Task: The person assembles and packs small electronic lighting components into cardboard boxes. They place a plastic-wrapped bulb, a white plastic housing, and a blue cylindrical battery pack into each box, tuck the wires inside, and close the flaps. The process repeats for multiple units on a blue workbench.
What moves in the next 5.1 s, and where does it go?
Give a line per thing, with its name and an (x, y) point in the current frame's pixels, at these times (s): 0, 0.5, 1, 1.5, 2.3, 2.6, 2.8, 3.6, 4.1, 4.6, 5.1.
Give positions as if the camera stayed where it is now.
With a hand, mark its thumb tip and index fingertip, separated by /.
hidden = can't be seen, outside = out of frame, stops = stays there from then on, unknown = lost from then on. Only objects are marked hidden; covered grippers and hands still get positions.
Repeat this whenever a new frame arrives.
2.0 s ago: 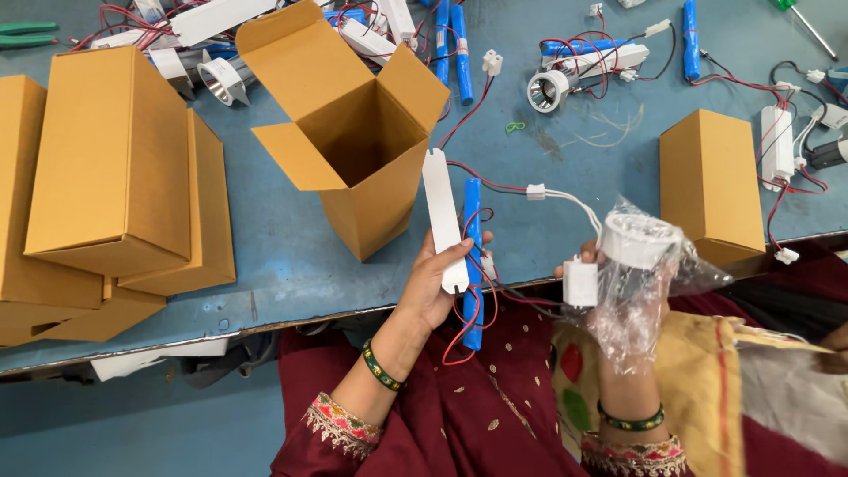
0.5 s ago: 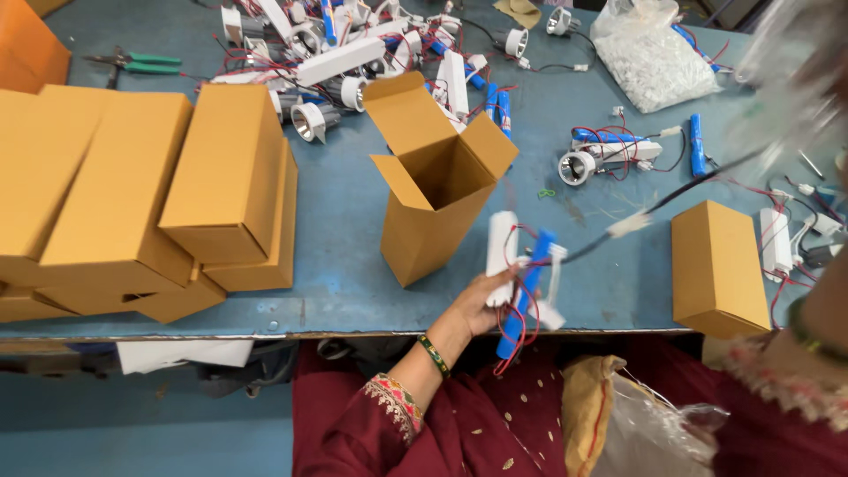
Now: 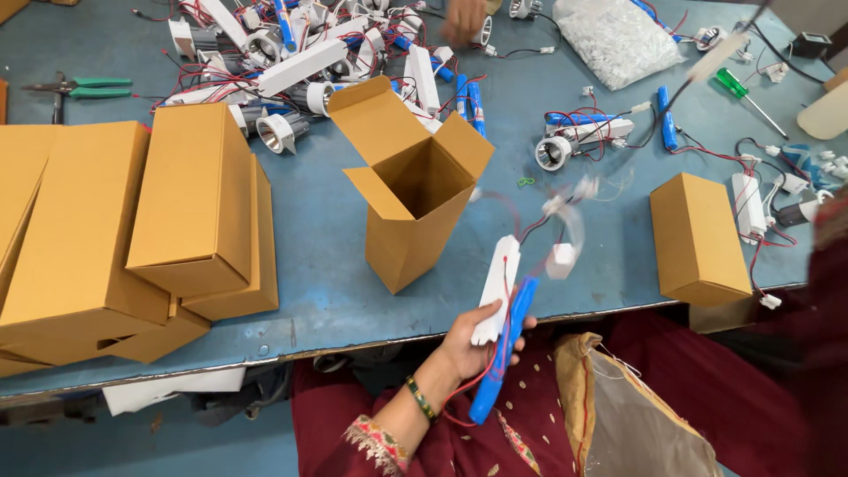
plastic-wrapped bulb: (638, 42) (495, 38) (420, 189) hidden hidden hidden (440, 182) stops
white plastic housing: (497, 289) (500, 250) (489, 253) (490, 263) (500, 269) (496, 261) (489, 263) (463, 266) (476, 280) (452, 302) (468, 310)
blue cylindrical battery pack: (504, 350) (499, 307) (494, 307) (497, 310) (507, 313) (504, 313) (498, 314) (484, 318) (516, 340) (577, 359) (599, 426)
left hand: (495, 301)/(521, 304) (514, 280)/(512, 253) (501, 272)/(505, 264) (503, 276)/(506, 265) (517, 281)/(525, 272) (511, 280)/(512, 270) (505, 280)/(513, 271) (483, 276)/(487, 272) (495, 313)/(483, 284) (472, 319)/(471, 301) (484, 321)/(485, 303)

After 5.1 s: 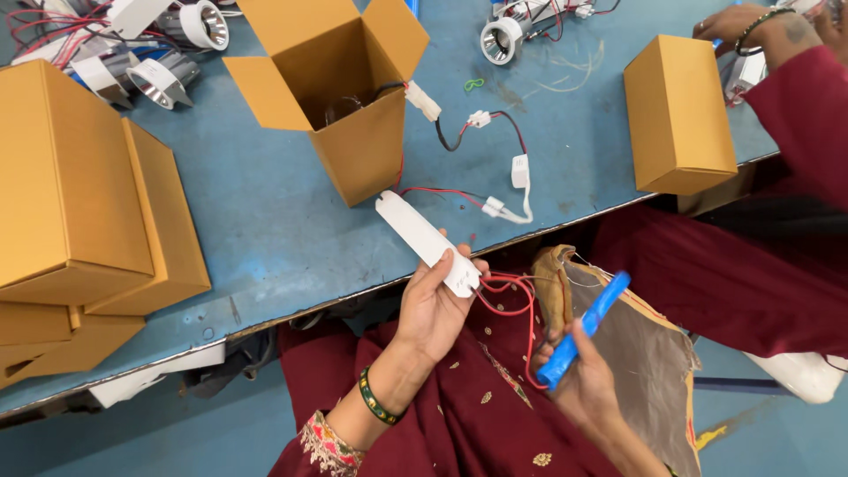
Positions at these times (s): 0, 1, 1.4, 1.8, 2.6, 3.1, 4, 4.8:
white plastic housing: (427, 244) (438, 319) (440, 314) (435, 310) (431, 301) (434, 299) (441, 292) (429, 292)
blue cylindrical battery pack: (583, 330) (614, 156) (593, 118) (530, 284) (454, 286) (462, 291) (467, 284) (447, 282)
left hand: (444, 253)/(445, 232) (447, 358)/(457, 321) (446, 321)/(462, 301) (440, 312)/(461, 298) (465, 316)/(453, 287) (459, 315)/(451, 296) (433, 305)/(427, 262) (455, 310)/(430, 274)
right hand: (581, 326)/(567, 332) (588, 170)/(580, 154) (552, 156)/(553, 131) (486, 264)/(493, 252) (470, 282)/(461, 258) (458, 293)/(450, 262) (468, 281)/(454, 255) (461, 295)/(441, 260)

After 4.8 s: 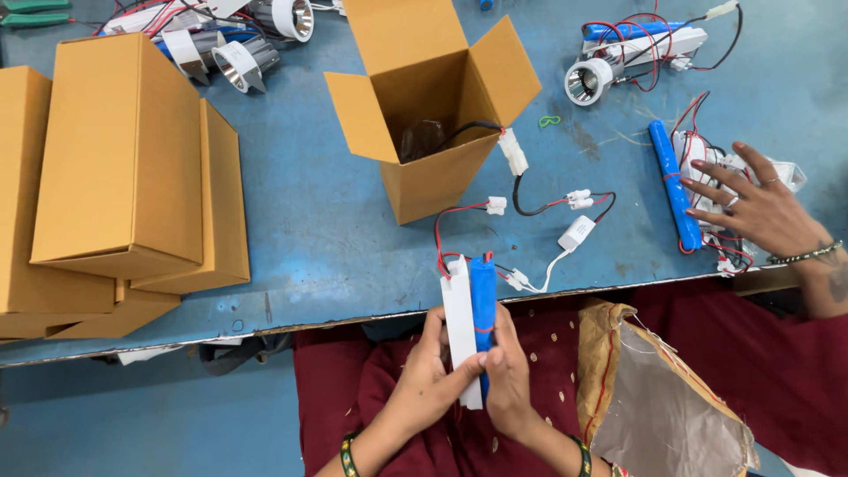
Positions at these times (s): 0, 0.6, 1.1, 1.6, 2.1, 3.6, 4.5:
white plastic housing: (461, 331) (447, 370) (451, 288) (469, 290) (548, 268) (571, 350) (520, 293)
blue cylindrical battery pack: (484, 327) (479, 366) (472, 273) (471, 237) (523, 286) (540, 278) hidden
brown cardboard box: (432, 139) (432, 139) (432, 139) (432, 139) (432, 139) (486, 279) (524, 246)
left hand: (486, 358)/(465, 312) (456, 410)/(456, 362) (481, 297)/(466, 261) (455, 286)/(468, 249) (481, 348)/(489, 278) (445, 284)/(435, 214) (504, 308)/(489, 207)
right hand: (497, 347)/(480, 301) (494, 312)/(462, 262) (499, 276)/(489, 253) (456, 377)/(500, 244) (555, 305)/(508, 231) (656, 372)/(572, 252) (565, 296)/(511, 244)

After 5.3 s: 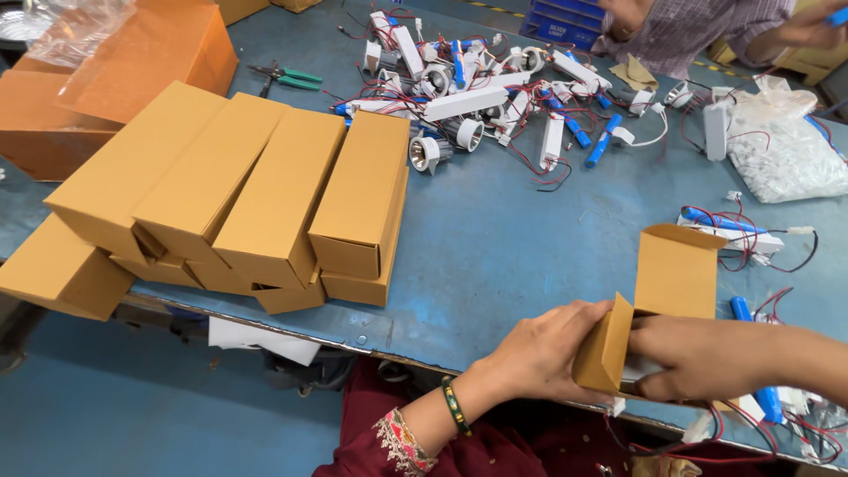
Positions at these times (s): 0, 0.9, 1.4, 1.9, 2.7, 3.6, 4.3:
white plastic housing: (641, 364) (610, 340) (582, 337) (607, 328) stops
blue cylindrical battery pack: hidden (643, 325) (617, 314) (592, 303) (585, 293) stops
brown cardboard box: (656, 338) (590, 327) (564, 324) (563, 327) (555, 309) (570, 326) (570, 326)
left hand: (609, 404)/(613, 301) (574, 371)/(564, 290) (560, 371)/(549, 290) (555, 371)/(544, 291) (549, 357)/(526, 280) (635, 361)/(675, 292) (632, 295)/(614, 266)
right hand: (648, 392)/(611, 362) (597, 365)/(572, 321) (573, 347)/(555, 312) (570, 326)/(578, 307) (652, 364)/(692, 242) (704, 337)/(706, 314) (753, 270)/(736, 246)

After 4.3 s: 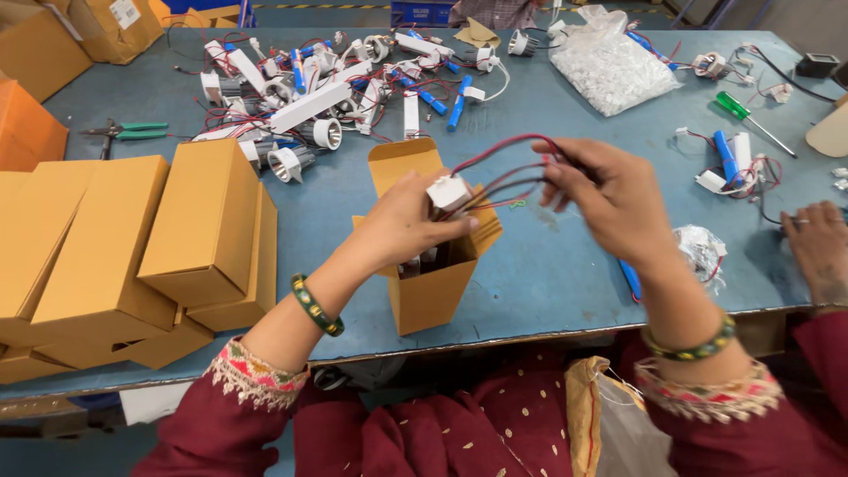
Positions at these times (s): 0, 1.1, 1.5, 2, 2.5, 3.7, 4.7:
left hand: (473, 224)/(458, 205) (406, 205)/(414, 151) (441, 195)/(424, 136) (433, 239)/(409, 231) (440, 255)/(409, 236) (438, 248)/(448, 236) (407, 231)/(409, 207)
right hand: (552, 169)/(537, 153) (416, 231)/(422, 228) (429, 240)/(437, 236) (474, 227)/(476, 189) (455, 263)/(453, 228) (460, 267)/(473, 204) (441, 289)/(462, 237)

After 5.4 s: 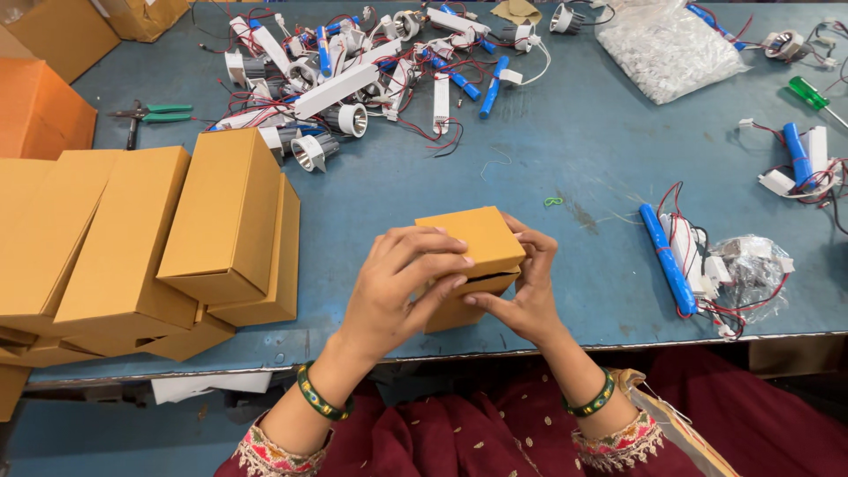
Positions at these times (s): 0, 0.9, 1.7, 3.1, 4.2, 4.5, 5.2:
brown cardboard box: (466, 265) (432, 293) (723, 300) (812, 275) stops
brown cardboard box: (221, 216) (221, 216) (221, 216) (221, 216) (272, 212) (442, 264) (484, 296)
left hand: (459, 282)/(465, 264) (332, 306)/(332, 293) (381, 306)/(378, 294) (399, 311)/(402, 303) (295, 275)/(237, 259) (447, 287)/(429, 215) (487, 309)/(478, 249)
right hand: (466, 298)/(514, 234) (374, 322)/(358, 202) (824, 363)/outside (704, 331)/(732, 331) (530, 283)/(529, 276) (550, 298)/(580, 259) (435, 353)/(498, 290)

